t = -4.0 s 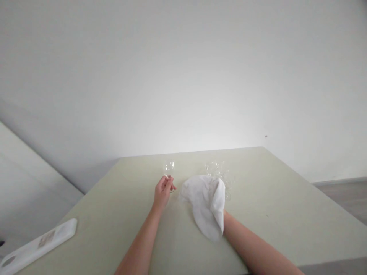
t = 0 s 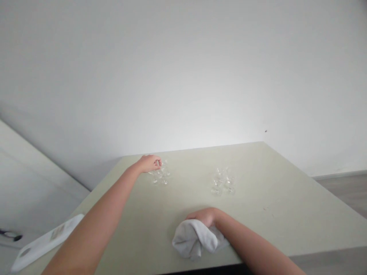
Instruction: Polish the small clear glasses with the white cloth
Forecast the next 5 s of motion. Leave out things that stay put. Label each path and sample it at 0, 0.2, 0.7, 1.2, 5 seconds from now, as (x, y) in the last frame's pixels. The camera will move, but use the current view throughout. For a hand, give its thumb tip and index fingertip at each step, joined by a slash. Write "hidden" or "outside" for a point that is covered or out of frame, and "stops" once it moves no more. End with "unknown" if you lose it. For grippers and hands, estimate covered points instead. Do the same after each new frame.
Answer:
white cloth: (196, 238) (197, 236) (195, 238) (195, 238) (185, 234)
left hand: (158, 168)/(160, 166) (152, 170)/(154, 167) (151, 171)/(153, 162) (220, 174)/(228, 177) (195, 239)/(183, 219)
right hand: (188, 239)/(186, 232) (188, 240)/(186, 238) (186, 239)/(186, 237) (188, 238)/(186, 239) (190, 244)/(188, 242)

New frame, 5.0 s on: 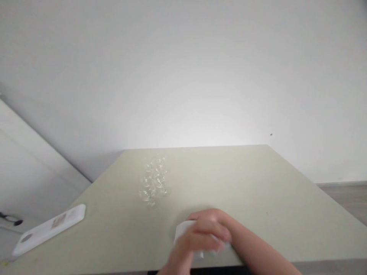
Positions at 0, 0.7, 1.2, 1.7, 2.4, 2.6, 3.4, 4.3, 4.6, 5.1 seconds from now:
white cloth: (185, 231) (198, 219) (204, 196) (205, 199) (206, 203) (206, 199) (207, 205) (207, 204) (207, 204) (205, 202)
small clear stemmed glass: (149, 196) (134, 203) (196, 187) stops
left hand: (198, 238)/(187, 217) (146, 192)/(125, 192) (194, 184)/(196, 181) (199, 185)/(201, 177) (200, 182)/(196, 182) (199, 181)/(197, 182) (203, 183)/(199, 183) (201, 182)/(197, 182) (203, 182)/(198, 183) (199, 180)/(197, 181)
right hand: (189, 242)/(188, 239) (192, 204)/(188, 206) (200, 181)/(202, 175) (206, 177)/(202, 177) (199, 184)/(198, 187) (199, 187)/(200, 189) (203, 179)/(201, 180) unknown

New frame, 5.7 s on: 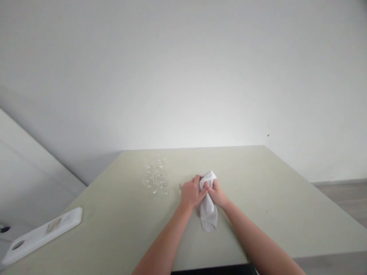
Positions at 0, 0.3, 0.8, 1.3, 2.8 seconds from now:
white cloth: (208, 202) (202, 201) (207, 214) hidden (212, 198)
left hand: (207, 185)/(201, 181) (193, 176)/(195, 183) (207, 190)/(200, 187) (210, 194)/(201, 189) (207, 187)/(195, 175)
right hand: (203, 182)/(202, 180) (202, 188)/(196, 180) (199, 194)/(201, 196) unknown

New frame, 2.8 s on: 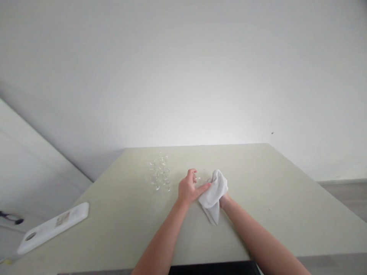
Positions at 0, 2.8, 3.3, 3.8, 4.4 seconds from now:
white cloth: (213, 195) (204, 200) (203, 203) (202, 204) hidden
small clear stemmed glass: (201, 180) (198, 176) (195, 177) (195, 176) (193, 172)
left hand: (208, 184)/(196, 172) (194, 173)/(199, 170) (202, 176)/(194, 168) (199, 173)/(194, 167) (198, 178)/(191, 164)
right hand: (213, 176)/(209, 183) (198, 190)/(199, 185) (197, 191)/(197, 189) (200, 191)/(199, 191) unknown

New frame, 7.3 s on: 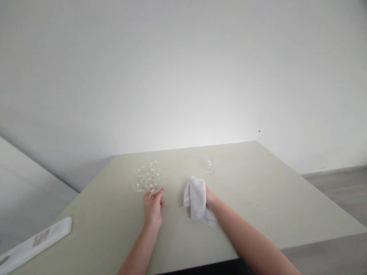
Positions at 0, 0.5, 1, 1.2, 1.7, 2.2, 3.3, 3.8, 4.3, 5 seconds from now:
small clear stemmed glass: (153, 187) (164, 178) (187, 183) (187, 185) stops
left hand: (165, 188)/(155, 187) (174, 174)/(167, 174) (187, 183)/(189, 182) (187, 186)/(190, 184) (188, 184)/(190, 178) (186, 186)/(189, 184) (189, 184)/(192, 178) stops

